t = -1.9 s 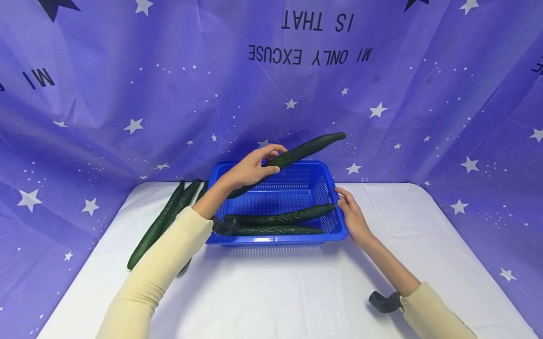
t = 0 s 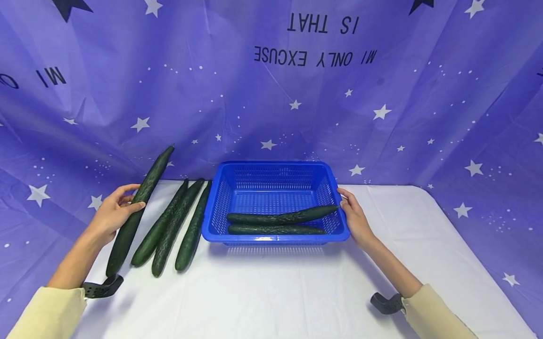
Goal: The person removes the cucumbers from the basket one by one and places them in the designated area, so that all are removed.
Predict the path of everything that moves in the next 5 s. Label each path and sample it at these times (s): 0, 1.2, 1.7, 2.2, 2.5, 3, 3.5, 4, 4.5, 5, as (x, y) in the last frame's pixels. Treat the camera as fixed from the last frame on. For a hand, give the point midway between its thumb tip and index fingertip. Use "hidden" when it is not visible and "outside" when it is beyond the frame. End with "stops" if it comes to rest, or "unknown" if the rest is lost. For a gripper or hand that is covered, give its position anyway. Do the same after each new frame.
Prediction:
long dark green cucumber: (137, 210) (146, 229) stops
left hand: (141, 194) (153, 215) (152, 216) (179, 195) (223, 196) (267, 193) (281, 204) (283, 213) (284, 218) (284, 213)

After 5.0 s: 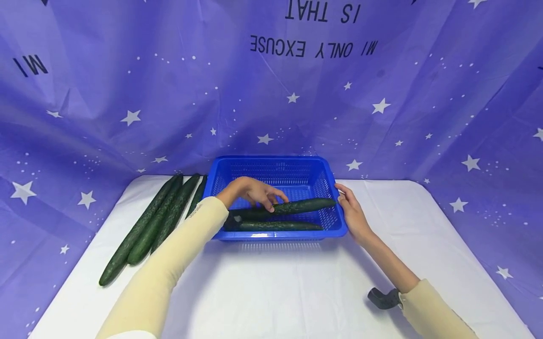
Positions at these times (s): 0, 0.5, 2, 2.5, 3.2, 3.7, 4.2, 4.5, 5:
long dark green cucumber: (281, 209) (276, 181) (156, 175) (126, 200) (128, 221) stops
left hand: (281, 208) (276, 179) (153, 164) (126, 188) (130, 210) (129, 209) (170, 179) (220, 185) (265, 214)

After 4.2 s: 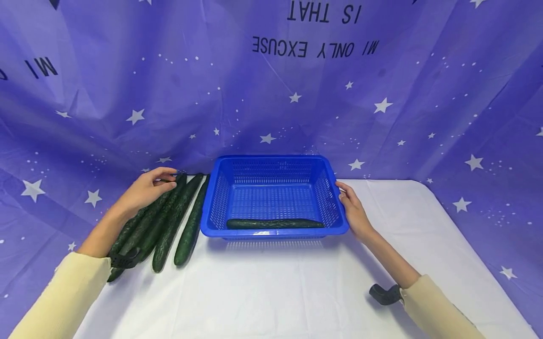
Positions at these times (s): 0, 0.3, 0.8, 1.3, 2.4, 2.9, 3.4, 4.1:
shorter dark green cucumber: (275, 223) (275, 223) (275, 223) (274, 224) (281, 212) (276, 185) (212, 166) (126, 197)
left hand: (174, 178) (224, 184) (267, 213) (274, 223) (276, 212) (265, 189) (204, 171) (124, 191)

